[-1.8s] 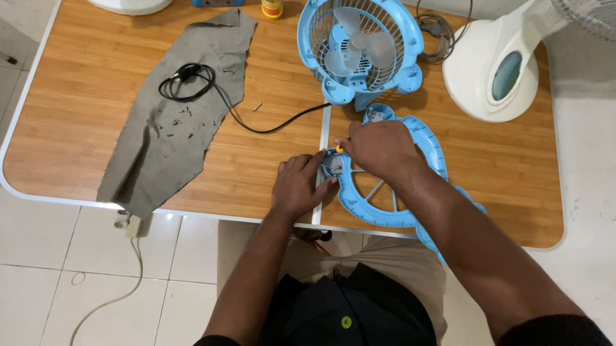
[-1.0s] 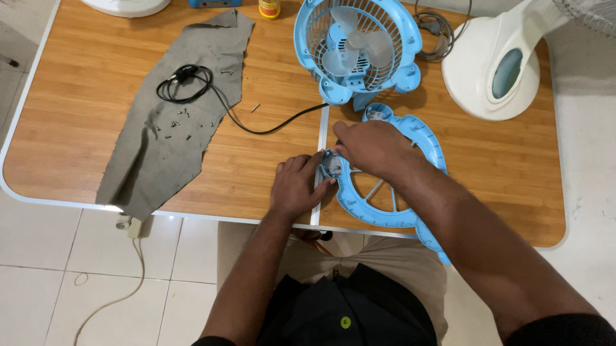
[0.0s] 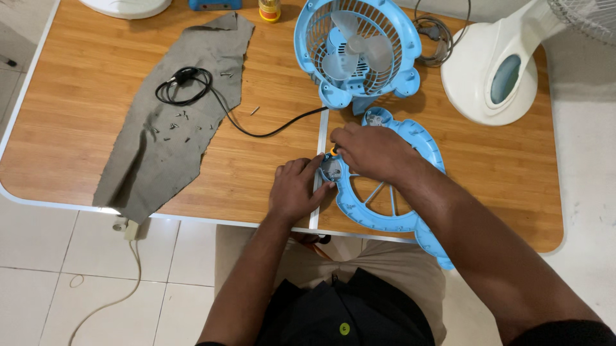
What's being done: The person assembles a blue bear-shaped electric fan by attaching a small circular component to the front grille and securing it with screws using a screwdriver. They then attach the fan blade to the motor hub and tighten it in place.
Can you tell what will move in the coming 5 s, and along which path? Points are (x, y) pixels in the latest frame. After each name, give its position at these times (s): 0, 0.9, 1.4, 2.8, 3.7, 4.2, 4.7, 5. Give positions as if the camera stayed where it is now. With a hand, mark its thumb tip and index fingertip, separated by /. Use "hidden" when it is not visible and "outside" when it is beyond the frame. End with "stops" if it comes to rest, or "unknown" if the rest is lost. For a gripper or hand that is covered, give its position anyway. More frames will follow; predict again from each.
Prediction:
blue bear-shaped front grille with spokes: (389, 179) (389, 178) (389, 179) (389, 179) (390, 177) (390, 180) (412, 186) (376, 148)
orange and black screwdriver: (336, 150) (335, 149) (336, 150) (343, 148) (388, 156) (426, 202) (438, 215) (458, 208)
left hand: (332, 185)/(321, 155) (331, 185)/(320, 154) (330, 185)/(319, 155) (332, 185)/(320, 154) (334, 190)/(318, 152) (335, 199)/(330, 182) (349, 217)/(343, 206) (317, 214)/(304, 206)
right hand: (339, 152)/(345, 145) (329, 152)/(342, 143) (351, 157)/(334, 138) (350, 153)/(359, 147) (399, 161)/(399, 161) (447, 199)/(439, 198) (469, 209)/(454, 212) (489, 207)/(478, 199)

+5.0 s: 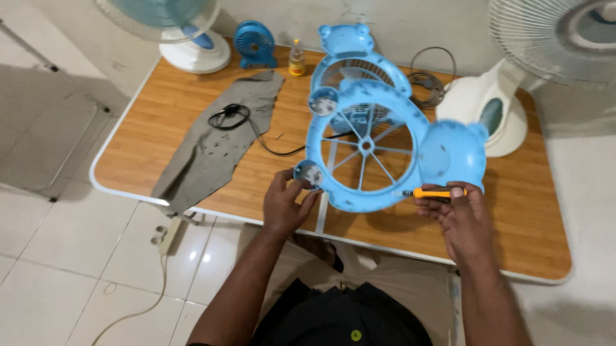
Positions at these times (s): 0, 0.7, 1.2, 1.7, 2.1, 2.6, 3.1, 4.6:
blue bear-shaped front grille with spokes: (367, 145) (199, 106) (186, 109) (193, 109) stops
blue bear-shaped fan body with blades: (358, 85) (358, 85) (358, 85) (356, 79) (359, 86) (358, 98) (354, 128) (350, 150)
orange and black screwdriver: (433, 193) (323, 191) (274, 177) (325, 125) (338, 127) (357, 153) (395, 185) (373, 156)
left hand: (318, 193)/(308, 185) (205, 154)/(195, 159) (196, 147)/(187, 150) (207, 152)/(176, 150) (260, 127)/(235, 113) (287, 132)/(277, 123) (294, 109)/(273, 87) (320, 166)/(326, 143)
right hand: (457, 189)/(449, 186) (319, 170)/(317, 172) (259, 160)/(262, 154) (316, 125)/(323, 115) (335, 130)/(340, 120) (359, 153)/(361, 149) (391, 187)/(390, 175) (363, 168)/(370, 135)

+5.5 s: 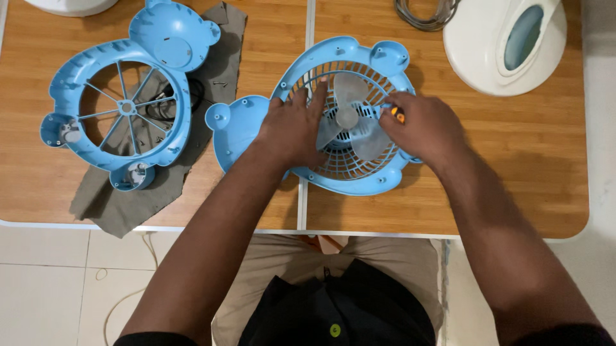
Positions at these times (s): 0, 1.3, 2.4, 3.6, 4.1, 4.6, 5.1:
blue bear-shaped fan body with blades: (345, 118) (340, 115) (343, 115) (346, 143) (348, 147) (349, 154) (349, 155)
orange and black screwdriver: (398, 115) hidden (372, 128) (368, 150) (369, 156) (402, 132) (389, 113)
left hand: (319, 156)/(321, 79) (312, 133)/(319, 105) (338, 168)/(316, 104) (346, 171)/(333, 120) (347, 176)/(333, 125) (352, 182)/(333, 131) (353, 171)/(328, 126)
right hand: (378, 120)/(386, 102) (382, 130)/(370, 109) (360, 156)/(361, 94) (354, 161)/(371, 124) (354, 168)/(372, 128) (386, 142)/(385, 111) (391, 116)/(391, 96)

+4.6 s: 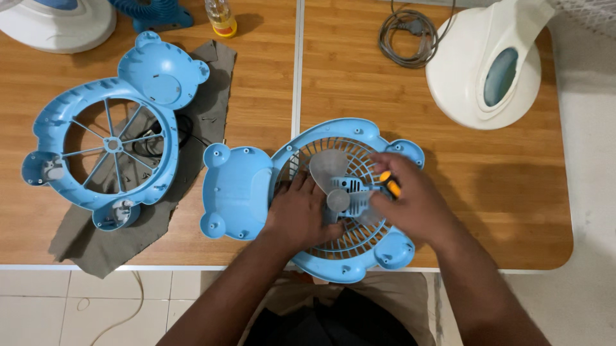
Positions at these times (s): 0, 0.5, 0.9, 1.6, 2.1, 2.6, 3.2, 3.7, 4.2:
orange and black screwdriver: (389, 185) (375, 168) (374, 169) (364, 178) (358, 182) (345, 186) hidden hidden (347, 184)
left hand: (340, 228)/(322, 175) (341, 218)/(316, 174) (335, 218)/(317, 173) (352, 235)/(321, 179) (354, 240)/(332, 196) (356, 244)/(332, 198) (356, 240)/(335, 188) (311, 216)/(307, 205) (345, 226)/(320, 181)
right hand: (372, 194)/(372, 162) (377, 171)/(377, 152) (375, 176)/(379, 156) (364, 188)/(366, 167) (358, 191)/(357, 171) (336, 198)/(349, 187) (335, 186)/(366, 182) (350, 195)/(353, 179) (354, 193)/(359, 180)

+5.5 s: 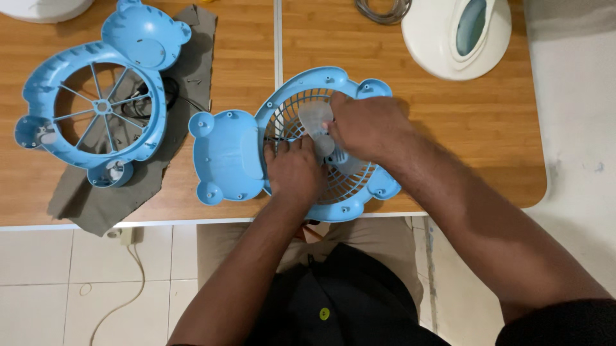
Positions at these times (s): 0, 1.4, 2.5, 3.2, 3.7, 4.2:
blue bear-shaped fan body with blades: (322, 145) (322, 137) (325, 145) (327, 153) (326, 157) (328, 163)
orange and black screwdriver: hidden (374, 117) (359, 119) (343, 126) (344, 132) (349, 138)
left hand: (326, 167)/(307, 140) (310, 162)/(301, 118) (333, 177)/(307, 151) (340, 187)/(311, 161) (303, 176)/(295, 157) (301, 174)/(303, 168)
right hand: (330, 126)/(346, 110) (375, 128)/(391, 117) (356, 129)/(361, 110) (353, 139)/(343, 121) (355, 144)/(343, 125) (356, 147)/(352, 129)

